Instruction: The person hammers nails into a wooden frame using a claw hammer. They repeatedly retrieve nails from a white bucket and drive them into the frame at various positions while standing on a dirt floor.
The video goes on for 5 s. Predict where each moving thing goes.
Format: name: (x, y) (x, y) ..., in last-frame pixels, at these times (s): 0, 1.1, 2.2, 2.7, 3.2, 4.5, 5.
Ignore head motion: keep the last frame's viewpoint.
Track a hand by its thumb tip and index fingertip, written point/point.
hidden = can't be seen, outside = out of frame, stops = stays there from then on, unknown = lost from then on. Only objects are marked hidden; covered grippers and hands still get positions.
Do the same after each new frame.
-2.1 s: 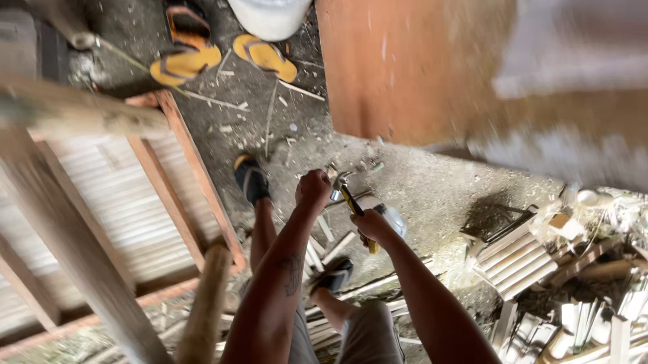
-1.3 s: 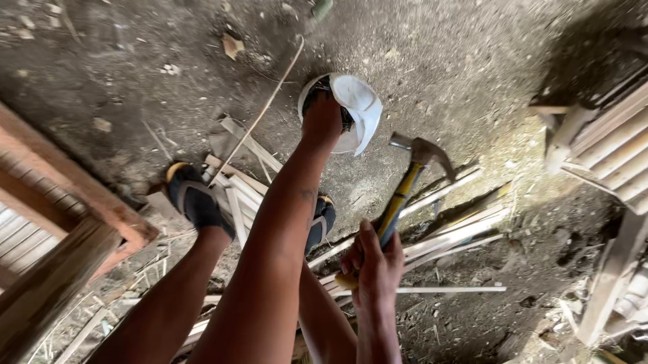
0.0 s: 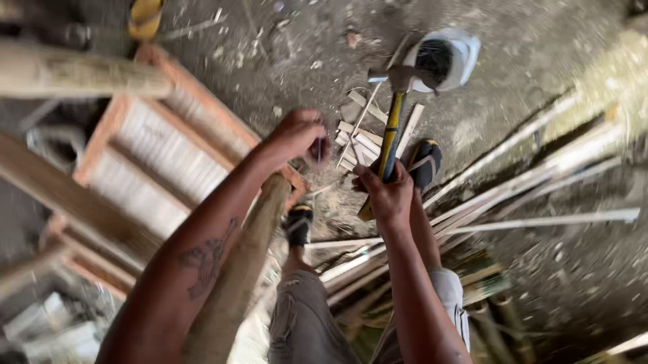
claw hammer with yellow and black handle: (391, 133) (311, 249) (336, 278) (313, 252) (309, 253) (301, 241) (326, 252)
small bunch of metal nails: (320, 150) (330, 221) (304, 207) hidden hidden hidden hidden
left hand: (324, 134)/(325, 135) (326, 223)/(327, 219) (300, 210)/(303, 207) (301, 185)/(297, 178) (269, 205)/(274, 172) stops
right hand: (362, 167)/(371, 168) (307, 254)/(299, 252) (325, 276)/(317, 270) (316, 261)/(307, 259) (308, 257)/(301, 260) (311, 249)/(305, 246) (332, 262)/(328, 260)

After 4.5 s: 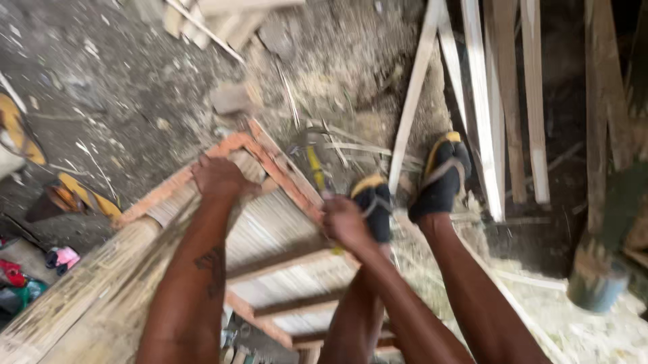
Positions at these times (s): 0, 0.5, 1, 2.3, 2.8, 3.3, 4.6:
claw hammer with yellow and black handle: (319, 180) (366, 144) (453, 115) (334, 160) (342, 148) (410, 113) (585, 127)
left hand: (258, 190)/(218, 167) (257, 190)/(217, 163) (254, 185)/(214, 155) (287, 148)/(284, 152) (278, 138)/(279, 135) (269, 147)/(275, 142) (252, 198)/(205, 175)
right hand: (346, 168)/(338, 175) (392, 142)/(386, 147) (404, 170)/(395, 158) (326, 173)/(330, 181) (340, 172)/(338, 178) (388, 148)/(378, 153) (446, 144)/(431, 150)

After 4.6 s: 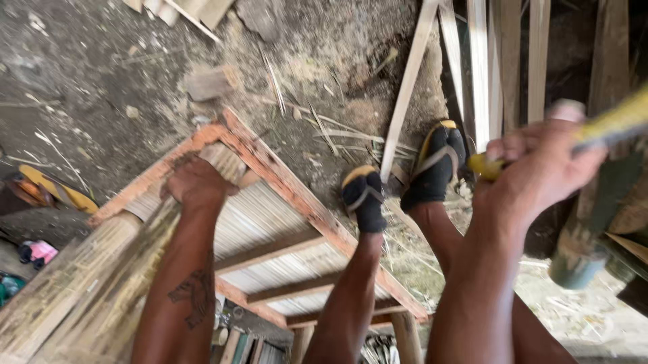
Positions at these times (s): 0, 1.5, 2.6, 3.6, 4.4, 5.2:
claw hammer with yellow and black handle: (602, 126) (277, 181) (267, 60) hidden hidden outside
left hand: (240, 191)/(189, 167) (237, 186)/(186, 152) (201, 11)/(215, 27) outside unknown
right hand: (450, 139)/(433, 144) (435, 134)/(425, 138) (266, 155)/(294, 169) unknown

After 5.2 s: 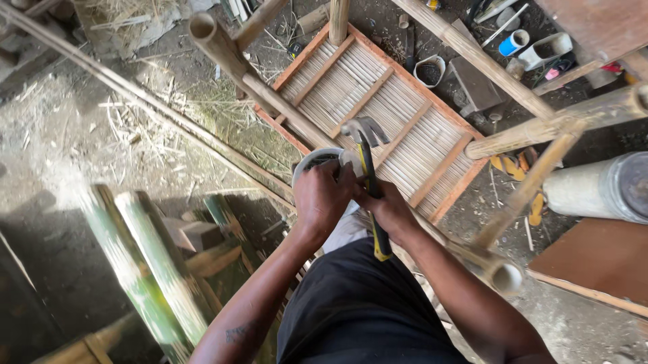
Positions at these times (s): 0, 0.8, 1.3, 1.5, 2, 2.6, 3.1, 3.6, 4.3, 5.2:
claw hammer with yellow and black handle: (371, 182) (273, 28) (174, 67) (159, 84) (184, 116) (220, 161) (254, 177) (261, 158) (227, 35) outside
small white plastic nail bucket: (326, 180) (274, 41) (206, 75) (203, 90) (223, 124) (241, 153) (267, 174) (279, 175) (279, 175) hidden
handful of metal nails: hidden hidden hidden hidden hidden hidden hidden (261, 131) outside outside
left hand: (351, 165)/(343, 177) (271, 56)/(277, 56) (214, 93)/(217, 94) (205, 90)/(207, 91) (217, 106)/(222, 104) (254, 163)/(255, 165) (286, 162)/(277, 156) (267, 126)/(262, 131) outside outside
right hand: (352, 189)/(349, 195) (251, 17)/(254, 29) (168, 45)/(178, 60) (156, 66)/(165, 74) (184, 95)/(188, 100) (221, 148)/(225, 152) (261, 173)/(260, 171) (262, 147)/(263, 149) (215, 34)/(218, 45) outside

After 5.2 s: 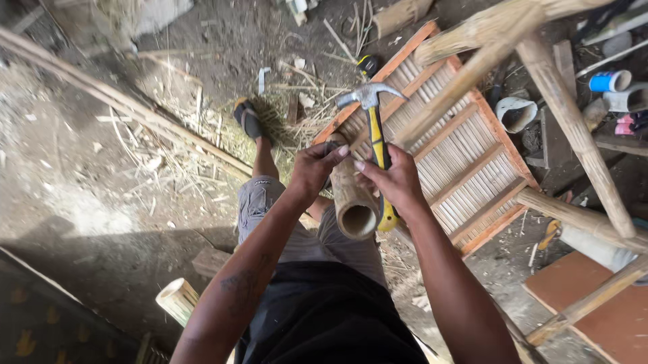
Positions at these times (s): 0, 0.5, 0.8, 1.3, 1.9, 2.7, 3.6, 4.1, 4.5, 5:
claw hammer with yellow and black handle: (379, 150) (323, 92) (325, 100) (313, 86) (313, 95) (314, 100) (314, 96) (306, 55) (307, 60) (319, 69)
handful of metal nails: (332, 148) (296, 98) (323, 120) (325, 123) (324, 124) (320, 142) (306, 143) stops
left hand: (345, 148)/(348, 153) (299, 95)/(298, 99) (325, 117)/(324, 118) (327, 123)/(328, 122) (325, 123)/(326, 121) (322, 140)/(324, 145) (308, 135)/(312, 138) (306, 135)/(310, 139) (303, 134)/(305, 137) (309, 135)/(311, 140)
right hand: (359, 161)/(366, 156) (325, 100)/(329, 98) (326, 107)/(332, 112) (314, 94)/(323, 99) (319, 99)/(325, 101) (319, 101)/(326, 103) (318, 98)/(326, 105) (312, 83)/(315, 92) (314, 83)/(320, 89) (313, 92)/(321, 94)

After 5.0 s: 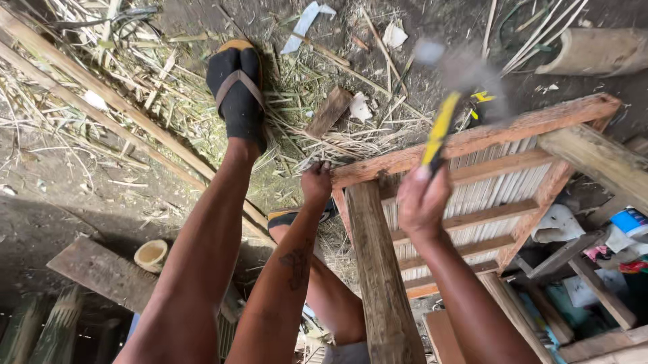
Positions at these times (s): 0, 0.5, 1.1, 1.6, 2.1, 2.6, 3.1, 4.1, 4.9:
claw hammer with yellow and black handle: (440, 131) (386, 175) (383, 135) (371, 150) (434, 78) (509, 91) (381, 175) (368, 178) (371, 190)
handful of metal nails: (321, 167) (332, 164) (346, 163) (346, 167) (337, 170) (299, 168) (304, 174) (302, 180) (299, 177)
left hand: (327, 167)/(326, 170) (337, 153)/(337, 152) (350, 161)/(353, 164) (353, 161)/(351, 164) (337, 175)/(340, 166) (301, 172)/(306, 163) (304, 178)/(309, 173) stops
right hand: (405, 171)/(410, 170) (396, 187)/(401, 191) (392, 167)/(399, 179) (382, 173)/(390, 186) (402, 167)/(393, 171) (449, 167)/(423, 150) (374, 187)/(377, 197) (376, 191)/(386, 201) (378, 197)/(387, 210)

